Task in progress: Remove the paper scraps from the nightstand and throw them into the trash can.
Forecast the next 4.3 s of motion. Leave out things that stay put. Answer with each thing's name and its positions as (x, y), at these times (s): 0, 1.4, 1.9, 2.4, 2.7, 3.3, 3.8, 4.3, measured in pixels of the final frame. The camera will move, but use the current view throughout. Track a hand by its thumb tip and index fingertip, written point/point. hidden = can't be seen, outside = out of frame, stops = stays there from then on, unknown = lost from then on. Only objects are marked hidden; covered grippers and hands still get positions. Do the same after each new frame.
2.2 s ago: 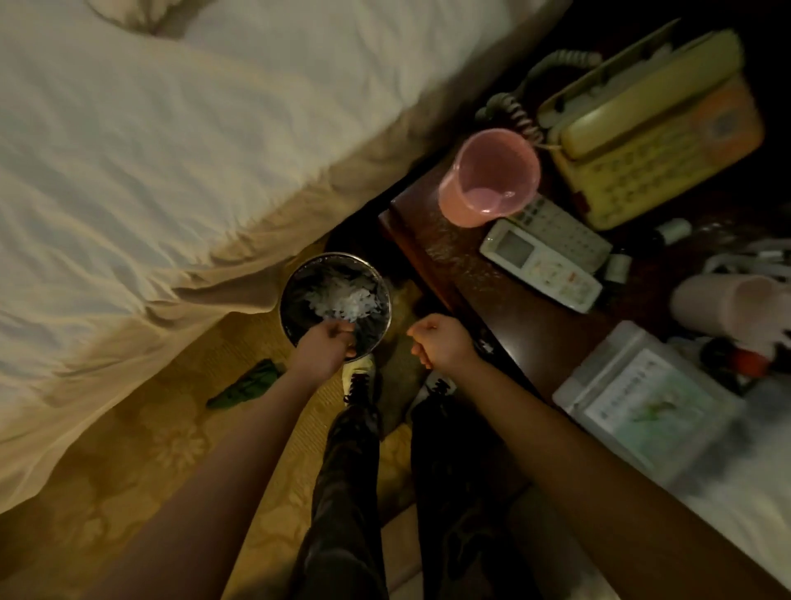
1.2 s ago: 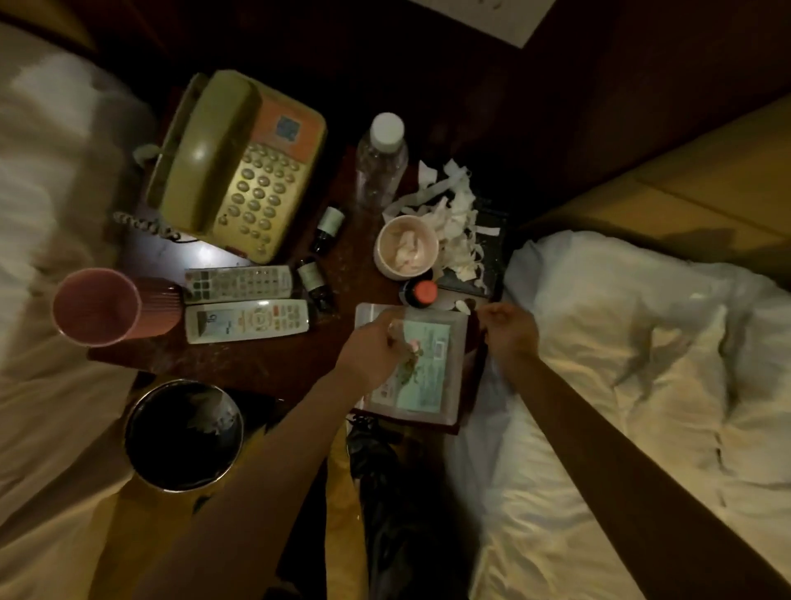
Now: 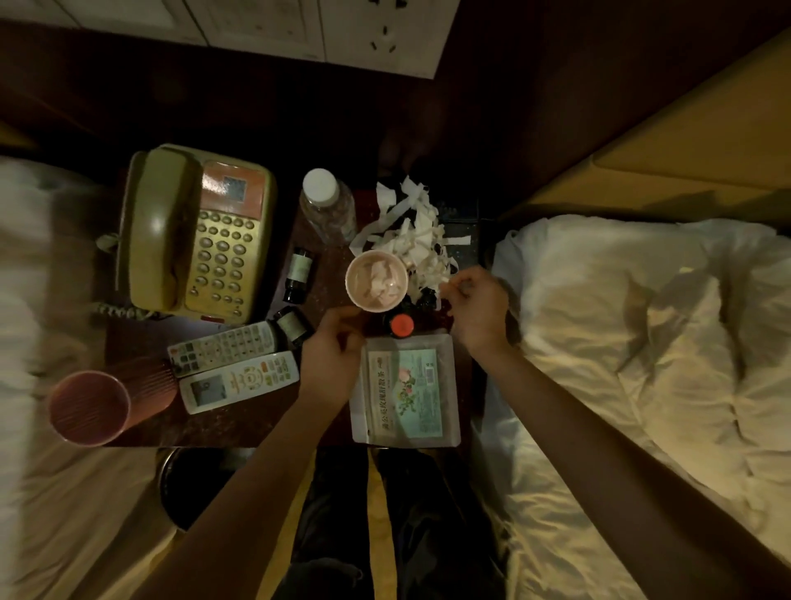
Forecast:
white paper scraps: (420, 245) (419, 248) (411, 260) (405, 268) (419, 271) (392, 293) (334, 296) (339, 303)
left hand: (351, 333)/(356, 313) (399, 262)/(436, 258) unknown
right hand: (443, 286)/(450, 285) (427, 302)/(413, 299) (458, 273)/(455, 240) (433, 260)/(430, 253) (452, 267)/(449, 263) (403, 346)/(360, 327) (396, 235)/(379, 203) (398, 229)/(393, 225)

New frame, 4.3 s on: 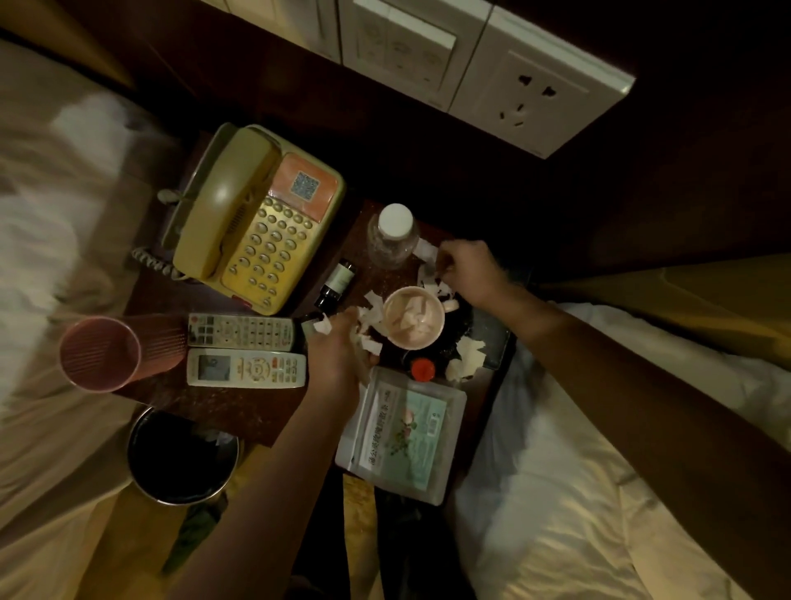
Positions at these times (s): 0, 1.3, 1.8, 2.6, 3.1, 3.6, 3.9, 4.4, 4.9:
white paper scraps: (366, 324) (363, 359) (382, 405) (382, 398) (412, 412) (422, 407) (404, 405) (374, 400) (365, 402)
left hand: (355, 311)/(358, 315) (358, 341)/(364, 345) (372, 384)/(382, 378) (376, 374)/(384, 373) (389, 361)/(421, 375) (406, 372)/(430, 378) (384, 366)/(410, 375) (360, 367)/(377, 380) (350, 371)/(359, 386)
right hand: (446, 271)/(442, 265) (502, 289)/(497, 283) (475, 383)/(455, 348) (450, 372)/(455, 371) (479, 353)/(474, 344) (417, 405)/(414, 366) (401, 422)/(403, 377) (403, 446)/(393, 433) (461, 373)/(457, 363)

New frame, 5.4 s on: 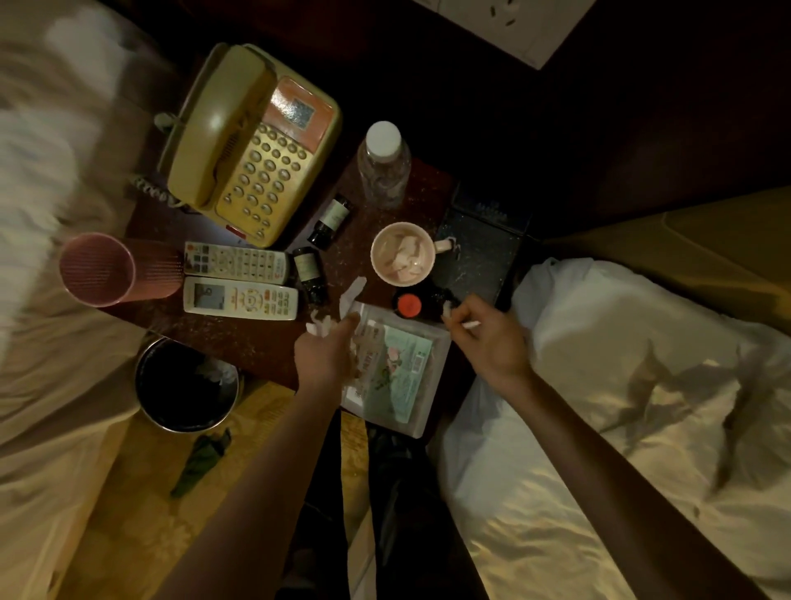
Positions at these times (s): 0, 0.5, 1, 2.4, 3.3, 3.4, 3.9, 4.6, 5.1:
white paper scraps: (344, 319) (339, 296) (376, 329) (349, 314) (320, 309) (321, 311) (384, 326) (375, 329) (349, 375)
left hand: (352, 316)/(349, 328) (341, 298)/(339, 307) (372, 294)/(383, 303) (337, 291)/(340, 299) (298, 285)/(297, 294) (299, 288)/(298, 295) (361, 292)/(378, 304) (365, 308)/(379, 318) (319, 330)/(341, 344)
right hand: (447, 319)/(454, 325) (431, 317)/(427, 307) (391, 320)/(389, 314) (405, 254)/(398, 248) (399, 258)/(402, 259) (394, 254)/(401, 254) (381, 326)/(379, 316) (356, 352)/(366, 292) (317, 364)/(311, 354)

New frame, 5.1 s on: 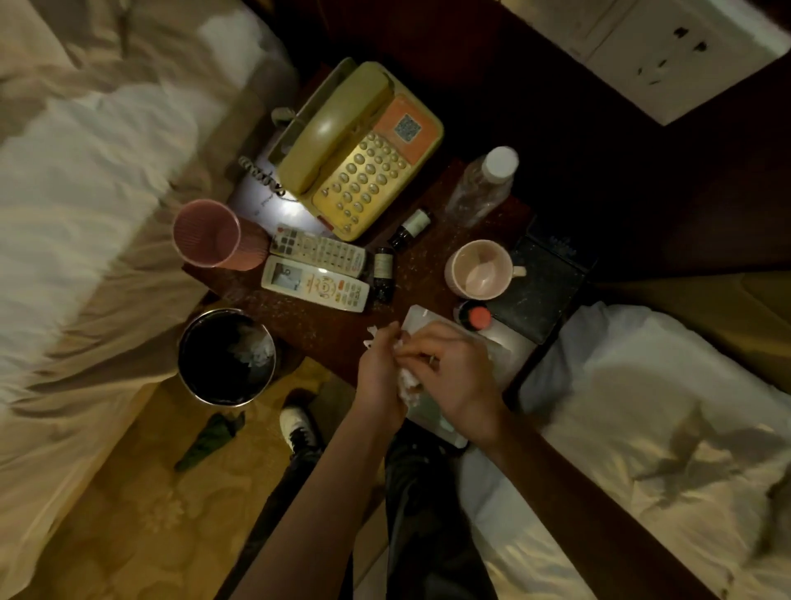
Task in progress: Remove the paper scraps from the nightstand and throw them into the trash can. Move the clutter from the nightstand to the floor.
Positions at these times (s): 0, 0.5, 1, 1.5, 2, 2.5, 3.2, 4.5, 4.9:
white paper scraps: (403, 375) (300, 376) (259, 370) (255, 344) stops
clear plastic bottle with white cap: (480, 189) (480, 189) (480, 189) (480, 189) (480, 189) (471, 193) (288, 312) hidden hidden
left hand: (398, 324)/(418, 340) (248, 352)/(246, 364) (196, 364)/(211, 366) (191, 350)/(207, 353) (256, 325)/(265, 315) (348, 324)/(343, 291) (262, 348)/(279, 344) (202, 395)/(208, 381) (328, 396)/(339, 395)
right hand: (398, 353)/(393, 343) (310, 372)/(292, 377) (248, 362)/(242, 367) (252, 369)/(244, 366) (302, 323)/(281, 324) (470, 191)/(485, 139) (271, 296)/(303, 288) (320, 355)/(316, 349) (452, 362)/(449, 354)

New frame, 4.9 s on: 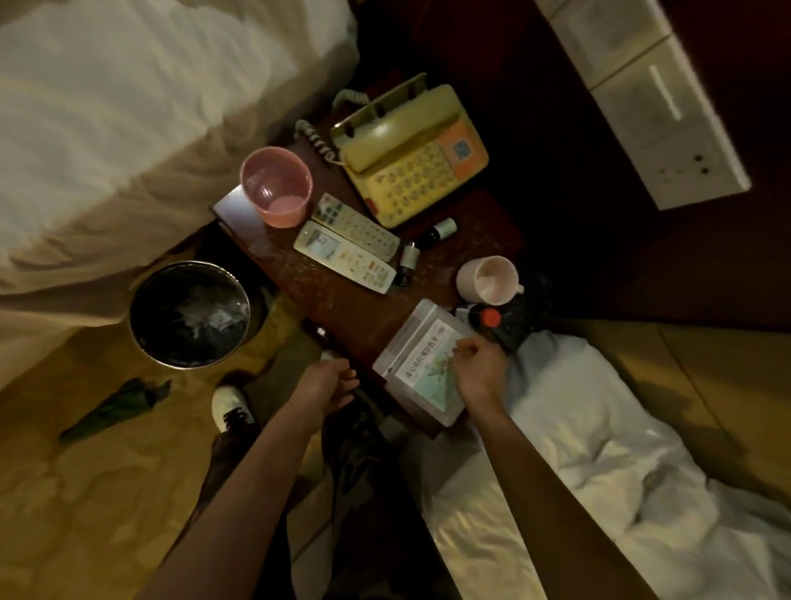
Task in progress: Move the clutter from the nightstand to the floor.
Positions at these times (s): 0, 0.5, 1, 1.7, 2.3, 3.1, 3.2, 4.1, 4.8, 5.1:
tea pouch with green label: (429, 360) (436, 361) (414, 360) (363, 363) (102, 577) outside outside (106, 571) outside outside
small dark bottle with red cap: (482, 317) (482, 317) (482, 317) (465, 328) (174, 468) (72, 518) (69, 516) (108, 509) (107, 520) (107, 520)
left hand: (347, 363)/(351, 365) (410, 389)/(408, 386) (378, 372)/(377, 387) (330, 387)/(334, 402) outside outside outside (133, 571)/(133, 576) (125, 577)/(118, 580) (117, 578)/(118, 569)
right hand: (460, 351)/(456, 344) (475, 335)/(481, 336) (460, 361)/(467, 364) (471, 334)/(472, 315) (175, 480)/(165, 454) (69, 522)/(50, 520) (68, 520)/(49, 516) (105, 510)/(100, 507) (113, 541)/(105, 543) (146, 528)/(138, 525)

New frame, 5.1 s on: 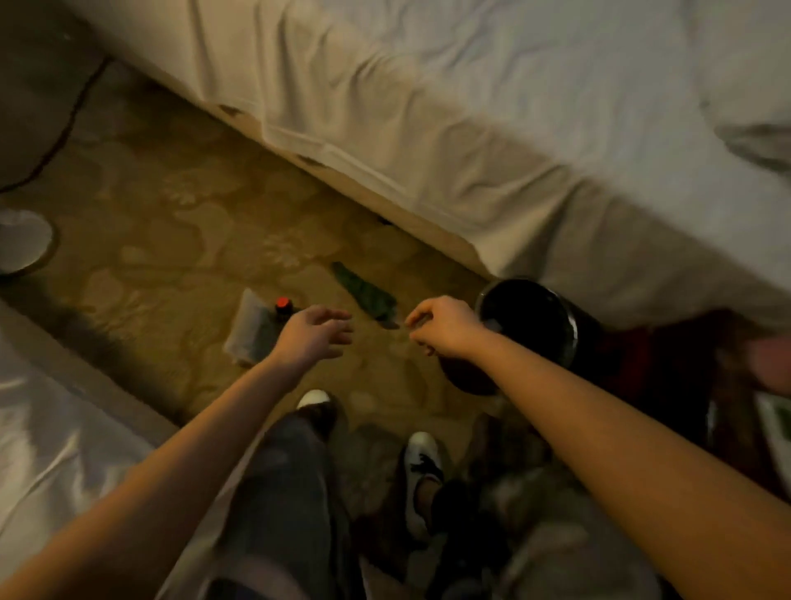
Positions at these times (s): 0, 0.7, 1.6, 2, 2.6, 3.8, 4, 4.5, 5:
black notepad holder: outside outside outside outside outside outside outside (744, 432) (355, 262)
pale pink ribbed mug: outside outside outside outside outside outside outside outside (487, 318)
left hand: (342, 320)/(350, 320) outside outside outside outside outside outside (631, 478)/(658, 477) (313, 326)/(322, 313)
right hand: (411, 334)/(404, 326) outside outside outside outside outside outside outside (508, 342)/(494, 361)

